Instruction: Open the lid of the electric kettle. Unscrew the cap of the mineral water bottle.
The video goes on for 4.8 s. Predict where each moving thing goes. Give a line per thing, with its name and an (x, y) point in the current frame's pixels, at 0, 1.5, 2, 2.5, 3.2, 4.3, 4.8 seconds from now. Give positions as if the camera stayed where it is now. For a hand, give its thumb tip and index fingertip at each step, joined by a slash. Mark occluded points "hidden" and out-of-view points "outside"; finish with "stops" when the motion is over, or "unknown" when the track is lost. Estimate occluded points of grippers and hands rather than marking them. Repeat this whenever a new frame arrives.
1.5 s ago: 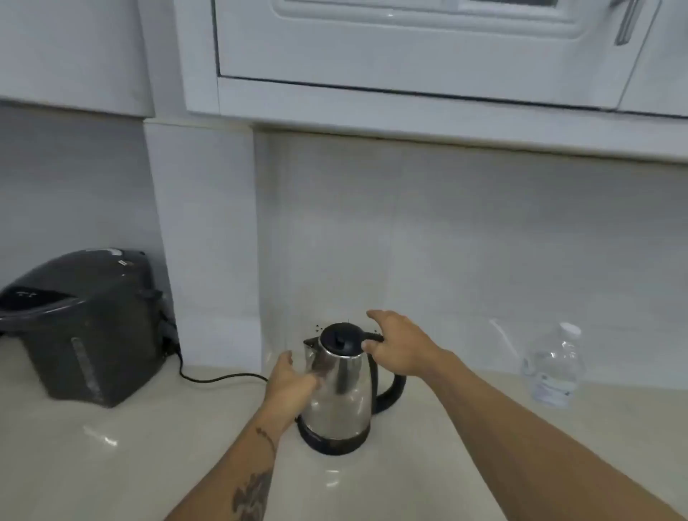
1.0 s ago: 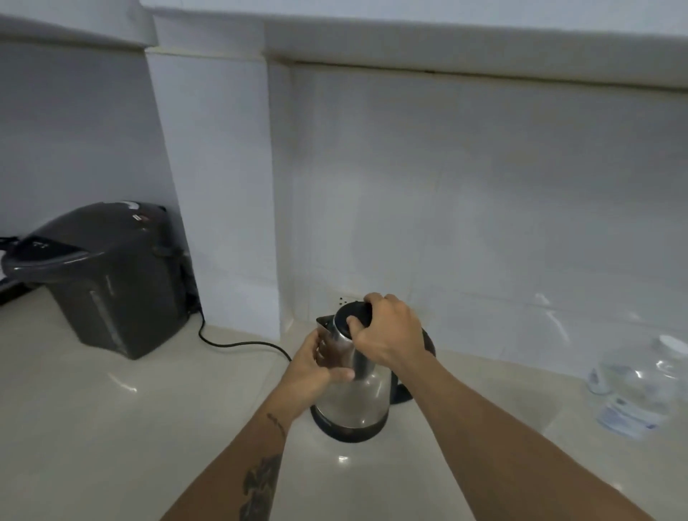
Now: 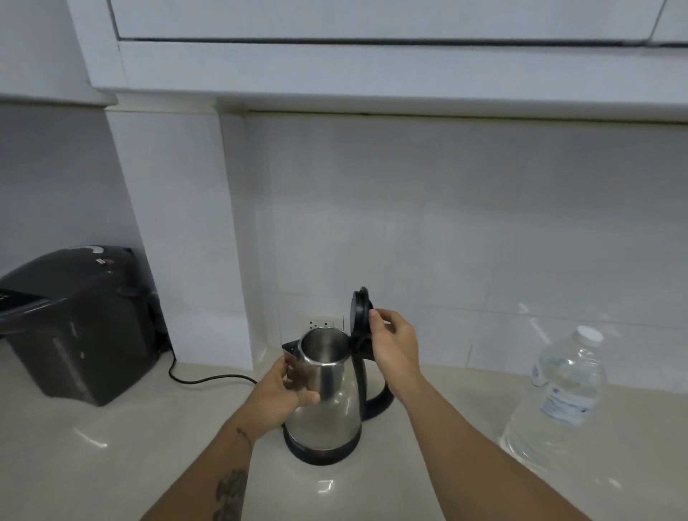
stainless steel electric kettle with black hinged lid: (326, 400) (301, 462) (302, 485) stops
clear plastic mineral water bottle: (557, 408) (557, 408) (557, 408) (557, 408) (557, 408) (505, 461) (504, 462)
small white bottle cap: (588, 335) (588, 335) (588, 335) (588, 335) (588, 335) (555, 377) (564, 378)
left hand: (323, 398)/(307, 359) (289, 501)/(276, 420) outside/(272, 450) (273, 408)/(271, 364) (530, 345)/(532, 316) (574, 462)/(514, 383) (567, 460)/(511, 380)
right hand: (372, 313)/(367, 316) (392, 450)/(389, 434) (387, 479)/(383, 457) (450, 468)/(451, 439) (591, 344)/(598, 317) (544, 382)/(535, 372) (585, 382)/(530, 372)

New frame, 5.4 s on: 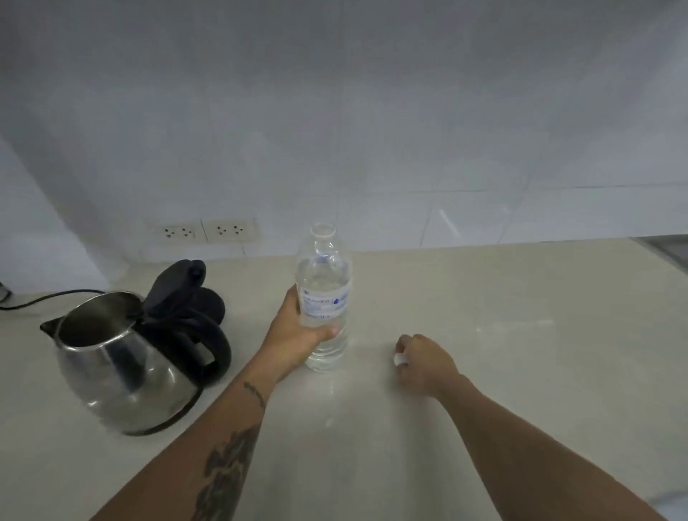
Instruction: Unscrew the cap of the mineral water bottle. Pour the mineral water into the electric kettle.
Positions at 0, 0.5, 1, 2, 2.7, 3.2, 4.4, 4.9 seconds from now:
clear plastic mineral water bottle: (324, 303) (325, 305) (328, 304) (208, 355) (244, 430) (258, 434) (264, 433) (266, 436)
left hand: (336, 335)/(318, 293) (339, 344)/(324, 307) (340, 355)/(326, 308) (16, 355)/(7, 320) (82, 402)/(73, 349) (84, 400)/(78, 348) (83, 400)/(87, 338) (83, 401)/(86, 341)
right hand: (401, 357)/(401, 356) (340, 309)/(352, 267) (301, 315)/(339, 246) (42, 341)/(23, 202) (83, 414)/(99, 313) (98, 416)/(121, 315) (101, 414)/(124, 317) (98, 420)/(125, 320)

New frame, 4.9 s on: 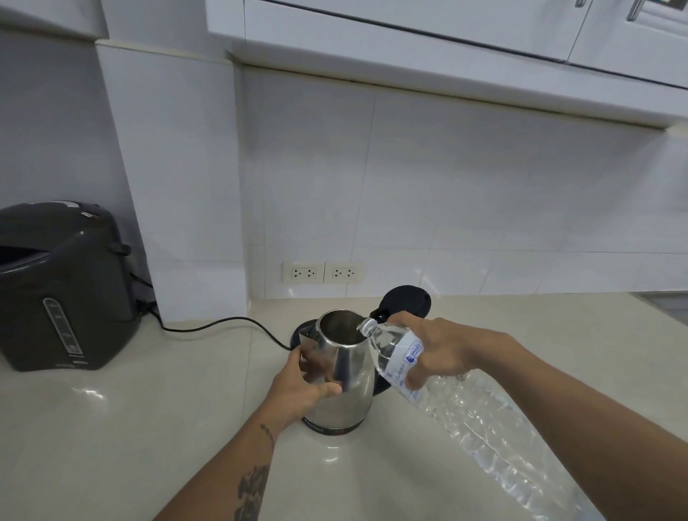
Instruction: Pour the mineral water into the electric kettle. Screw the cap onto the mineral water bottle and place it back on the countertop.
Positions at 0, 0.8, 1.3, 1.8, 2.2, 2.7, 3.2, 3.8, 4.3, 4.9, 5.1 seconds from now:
clear plastic mineral water bottle: (468, 419) (470, 417) (469, 415) (467, 412) (464, 413) (452, 416) (458, 378) (511, 336) (498, 325) stops
left hand: (343, 388)/(314, 347) (342, 389)/(313, 346) (342, 390)/(313, 347) (341, 391)/(311, 346) (339, 392)/(311, 347) (340, 392)/(315, 350) (355, 327)/(342, 281) (486, 320)/(489, 287) (494, 343)/(480, 305) (500, 347)/(486, 315) (499, 349)/(488, 316)
right hand: (410, 386)/(387, 323) (409, 383)/(386, 321) (408, 380)/(385, 320) (406, 381)/(383, 320) (402, 382)/(380, 321) (396, 380)/(379, 319) (439, 356)/(447, 290) (497, 327)/(518, 288) (485, 321)/(505, 283) (518, 383)/(506, 364) (517, 391)/(507, 386)

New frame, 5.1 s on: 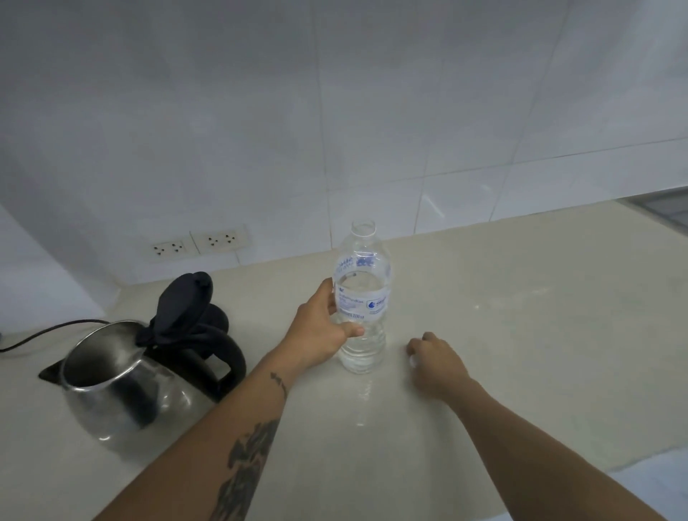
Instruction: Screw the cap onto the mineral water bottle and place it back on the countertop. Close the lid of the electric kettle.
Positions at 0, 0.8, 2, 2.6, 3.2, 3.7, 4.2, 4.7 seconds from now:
stainless steel electric kettle with black hinged lid: (131, 394) (131, 394) (131, 394) (142, 404) (161, 393) (166, 392) (170, 387) (183, 382)
clear plastic mineral water bottle: (362, 303) (378, 290) (372, 287) stops
small white bottle cap: (413, 361) (391, 208) hidden (380, 208) stops
left hand: (362, 332)/(352, 287) (392, 304)/(379, 255) (331, 305)/(326, 255) (33, 390)/(4, 335) (78, 420)/(66, 367) (81, 418)/(75, 367) (80, 414)/(75, 379) (99, 434)/(93, 389)
right hand: (417, 366)/(411, 357) (400, 211)/(375, 208) (348, 209)/(340, 182) (172, 305)/(160, 295) (73, 353)/(96, 325) (75, 348)/(116, 327) (182, 365)/(197, 330) (215, 354)/(220, 346)

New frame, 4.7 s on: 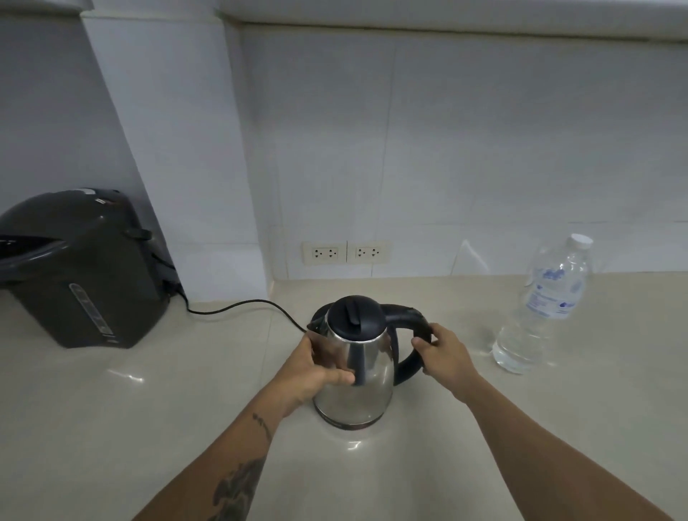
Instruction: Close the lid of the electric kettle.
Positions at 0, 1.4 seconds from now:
stainless steel electric kettle with black hinged lid: (354, 365) (343, 301)
left hand: (351, 382)/(335, 349) (342, 296)/(327, 271)
right hand: (417, 340)/(415, 335) (399, 277)/(397, 266)

